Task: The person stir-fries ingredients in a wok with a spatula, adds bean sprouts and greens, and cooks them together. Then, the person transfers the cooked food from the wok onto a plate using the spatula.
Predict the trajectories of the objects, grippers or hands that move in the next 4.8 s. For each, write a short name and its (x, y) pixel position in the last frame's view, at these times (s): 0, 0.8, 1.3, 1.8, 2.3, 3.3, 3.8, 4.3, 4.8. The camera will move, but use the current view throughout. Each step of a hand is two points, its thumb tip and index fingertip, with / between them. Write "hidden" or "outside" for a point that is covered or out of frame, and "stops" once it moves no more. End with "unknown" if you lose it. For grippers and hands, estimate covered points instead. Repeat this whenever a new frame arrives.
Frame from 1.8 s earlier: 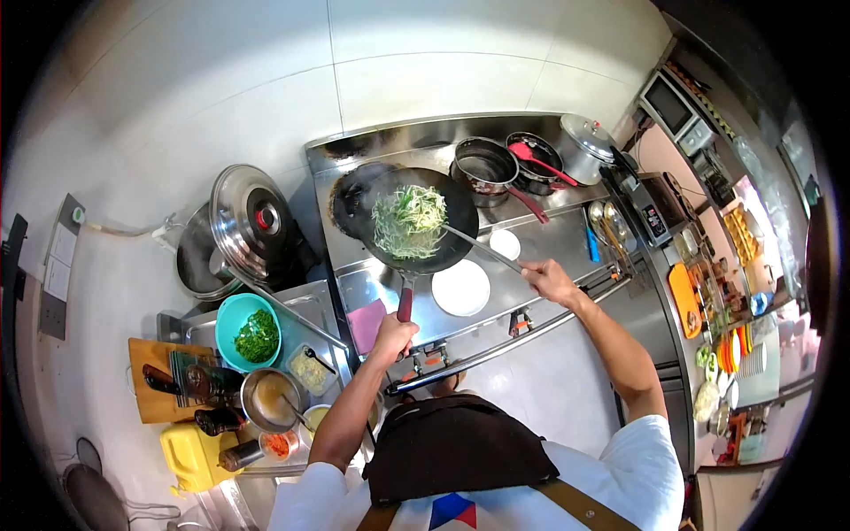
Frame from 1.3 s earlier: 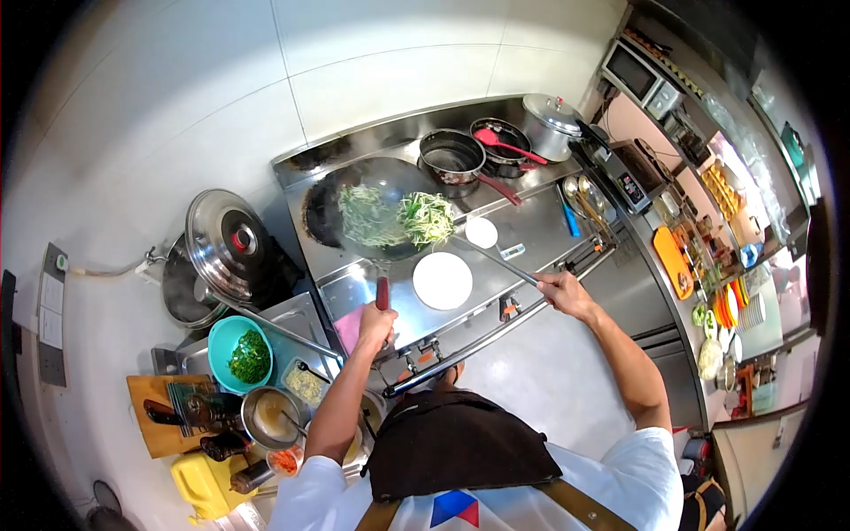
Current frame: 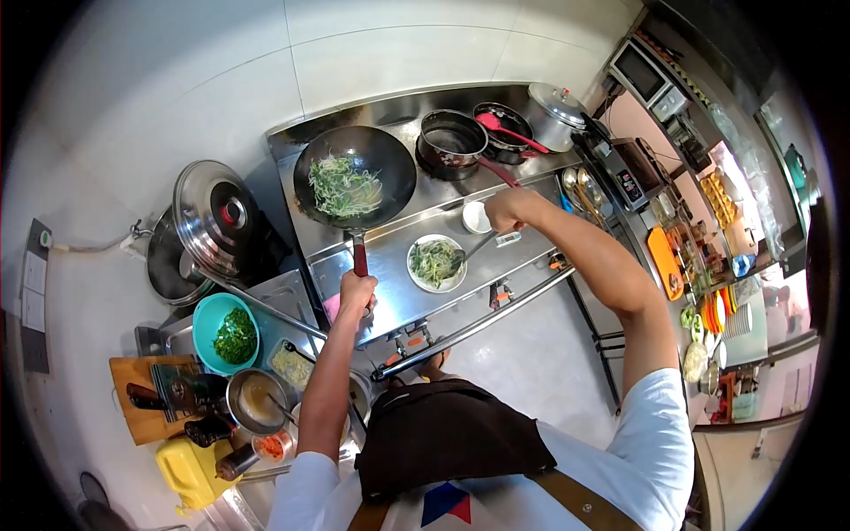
long metal spatula: (478, 247) (489, 273) (476, 284) (490, 284) (452, 175) (407, 172) (392, 161) (404, 161) (371, 144)
right hand: (504, 225)/(509, 229) (526, 319)/(534, 315) (508, 339)/(513, 330) (519, 339)/(523, 331) (478, 265)/(475, 256) (459, 168)/(454, 166) (447, 161)/(446, 160) (448, 154)/(453, 157) (415, 149)/(417, 147)

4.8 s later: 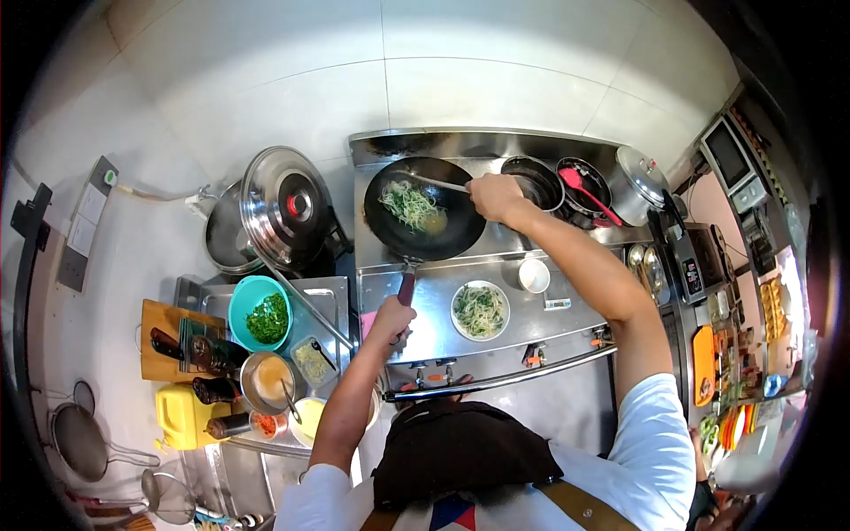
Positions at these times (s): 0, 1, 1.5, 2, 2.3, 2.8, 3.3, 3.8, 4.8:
black wok with red handle: (425, 212) (433, 216) (439, 226) (449, 229) (432, 216) stops
long metal spatula: (441, 183) (462, 231) (492, 259) (538, 310) (547, 340) (535, 318) (531, 303) (526, 345) (529, 322)
portion of stir-fried bean sprouts and greens: (410, 206) (405, 201) (436, 212) (486, 246) (500, 292) (482, 310) stops
left hand: (412, 314)/(409, 315) (405, 321)/(403, 321) (413, 336)/(411, 333) (412, 333)/(409, 333) (405, 319)/(403, 321) stops
right hand: (483, 200)/(485, 197) (494, 249)/(488, 248) (529, 288)/(521, 283) (573, 348)/(565, 341) (587, 374)/(579, 371) (578, 328)/(578, 324) (573, 300)/(572, 295) (548, 391)/(557, 387) (538, 383)/(533, 372)

